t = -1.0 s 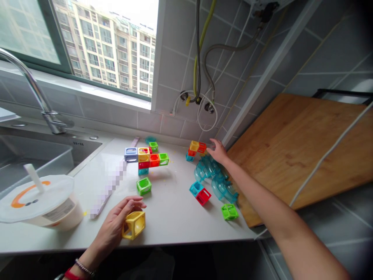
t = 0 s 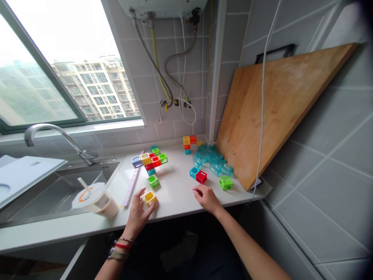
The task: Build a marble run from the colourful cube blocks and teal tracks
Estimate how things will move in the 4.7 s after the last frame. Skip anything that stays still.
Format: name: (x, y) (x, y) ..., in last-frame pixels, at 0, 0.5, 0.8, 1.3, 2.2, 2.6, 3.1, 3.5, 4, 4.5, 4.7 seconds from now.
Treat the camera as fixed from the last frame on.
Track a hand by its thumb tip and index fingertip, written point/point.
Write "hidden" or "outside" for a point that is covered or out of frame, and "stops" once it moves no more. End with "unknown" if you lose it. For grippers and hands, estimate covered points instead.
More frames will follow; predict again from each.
yellow cube block: (150, 200) (154, 195) (168, 187) (193, 189) (168, 195) (159, 191) stops
green cube block: (226, 183) (226, 183) (226, 183) (226, 183) (226, 183) (226, 183) (221, 176) (204, 141) (201, 138) stops
left hand: (155, 202)/(147, 189) (155, 201)/(152, 192) (167, 193)/(164, 183) (189, 191)/(189, 181) (165, 202)/(164, 191) (158, 199)/(157, 189) (157, 200)/(156, 191) stops
right hand: (195, 192)/(192, 193) (195, 192)/(193, 194) (195, 192)/(193, 193) (194, 195)/(193, 182) (195, 187)/(193, 182) (222, 162)/(222, 165) (219, 178)/(219, 170) (201, 143)/(206, 138) (198, 143)/(200, 136) stops

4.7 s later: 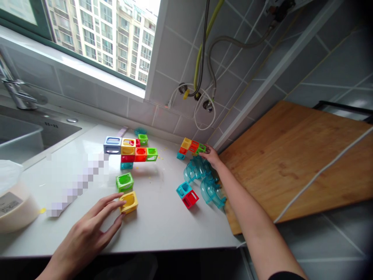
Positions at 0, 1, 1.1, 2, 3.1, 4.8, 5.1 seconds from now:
yellow cube block: (128, 203) (159, 199) (155, 198) (153, 200) stops
green cube block: (202, 149) (202, 152) (200, 151) (201, 157) stops
red cube block: (138, 143) (138, 143) (138, 143) (138, 143) hidden (185, 138) (185, 138)
left hand: (120, 219)/(124, 204) (158, 206)/(159, 200) (153, 207)/(157, 198) (172, 122)/(167, 119) (136, 146)/(142, 141) (184, 141)/(185, 136) unknown
right hand: (199, 154)/(202, 145) (201, 156)/(205, 149) (200, 155)/(204, 149) (200, 162)/(207, 156) (200, 161)/(207, 156) (195, 161)/(206, 154) (195, 161)/(206, 154)

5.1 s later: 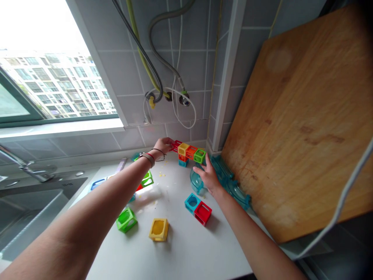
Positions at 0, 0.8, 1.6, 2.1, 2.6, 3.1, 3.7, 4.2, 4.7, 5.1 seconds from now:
orange cube block: (191, 152) (191, 152) (183, 157) (172, 159) (176, 158) (180, 156) (162, 155) (145, 154) (114, 160) (108, 164)
green cube block: (199, 156) (199, 156) (191, 160) (171, 164) (172, 164) (174, 159) (156, 159) (137, 156) (106, 164) (99, 168)
red cube block: (175, 146) (175, 147) (173, 148) (182, 148) (186, 148) hidden hidden (171, 150) (148, 156) (143, 158)
yellow, orange and blue cube stack: (184, 156) (184, 156) (181, 158) (184, 155) (187, 161) (189, 160) (179, 158) (168, 157) (147, 162) (143, 164)
right hand: (193, 167)/(206, 152) (194, 167)/(204, 153) (193, 168)/(194, 160) (176, 178)/(176, 167) (188, 156)/(180, 148) (190, 155)/(184, 151) (175, 153)/(171, 150) (160, 153)/(157, 149) (133, 159)/(132, 154) (126, 162)/(126, 156)

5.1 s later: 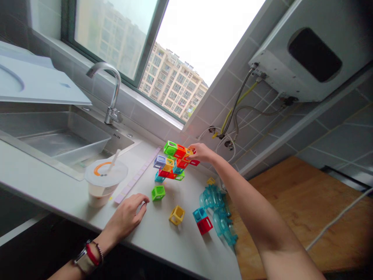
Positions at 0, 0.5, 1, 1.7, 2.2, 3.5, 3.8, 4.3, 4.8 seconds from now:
orange cube block: (180, 152) (177, 152) (177, 151) (177, 150) (175, 159) (177, 151) stops
green cube block: (170, 149) (168, 148) (169, 146) (170, 145) (166, 156) (169, 147) stops
red cube block: (194, 162) (191, 162) (191, 164) (190, 164) (188, 170) (192, 165) stops
yellow, orange and blue cube stack: (183, 163) (181, 162) (181, 162) (180, 163) (178, 170) (181, 164) stops
left hand: (146, 204)/(149, 204) (146, 204)/(149, 204) (146, 202)/(149, 195) (163, 184)/(163, 176) (166, 181)/(163, 171) (167, 178)/(161, 168) (172, 180)/(168, 170) stops
right hand: (188, 158)/(188, 154) (185, 159)/(185, 153) (184, 159)/(185, 154) (181, 163)/(180, 149) (181, 168)/(178, 157) (183, 159)/(182, 150) stops

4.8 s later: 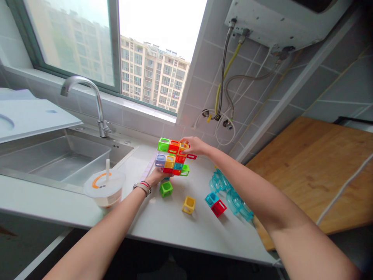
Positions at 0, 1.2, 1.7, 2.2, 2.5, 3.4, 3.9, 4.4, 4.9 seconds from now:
orange cube block: (174, 147) (174, 148) (173, 154) stops
green cube block: (164, 145) (164, 145) (163, 153) (163, 154) (163, 154) stops
left hand: (176, 175)/(173, 167) (175, 174)/(173, 166) (175, 175)/(173, 166) (175, 176)/(174, 166) (175, 176)/(174, 166) (174, 179)/(173, 171) (173, 175)/(168, 169) (172, 174)/(167, 166) (169, 174)/(165, 169)
right hand: (183, 153)/(180, 144) (181, 154)/(178, 144) (181, 158)/(177, 148) (181, 160)/(176, 149) (182, 160)/(177, 149) (182, 161)/(179, 148) (223, 153)/(222, 155) (223, 158)/(222, 158) (218, 168)/(217, 162)

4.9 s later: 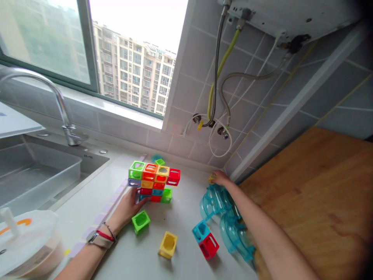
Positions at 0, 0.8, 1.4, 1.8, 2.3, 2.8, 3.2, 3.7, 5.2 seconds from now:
yellow cube block: (212, 179) (198, 216) (182, 260) (179, 276) (188, 267) (191, 263) (192, 267) (186, 244) (186, 179)
left hand: (148, 197)/(144, 189) (148, 195)/(143, 183) (140, 231)/(135, 209) (136, 231)/(134, 212) (130, 235)/(129, 215) (124, 245)/(129, 220) (127, 242)/(130, 219) (129, 239)/(133, 214) (130, 246)/(131, 221)
right hand: (213, 182)/(211, 174) (201, 220)/(202, 203) (184, 275)/(187, 248) outside/(183, 256) (194, 272)/(188, 250) (193, 274)/(197, 243) (194, 271)/(197, 241) (191, 251)/(194, 226) (188, 190)/(195, 174)

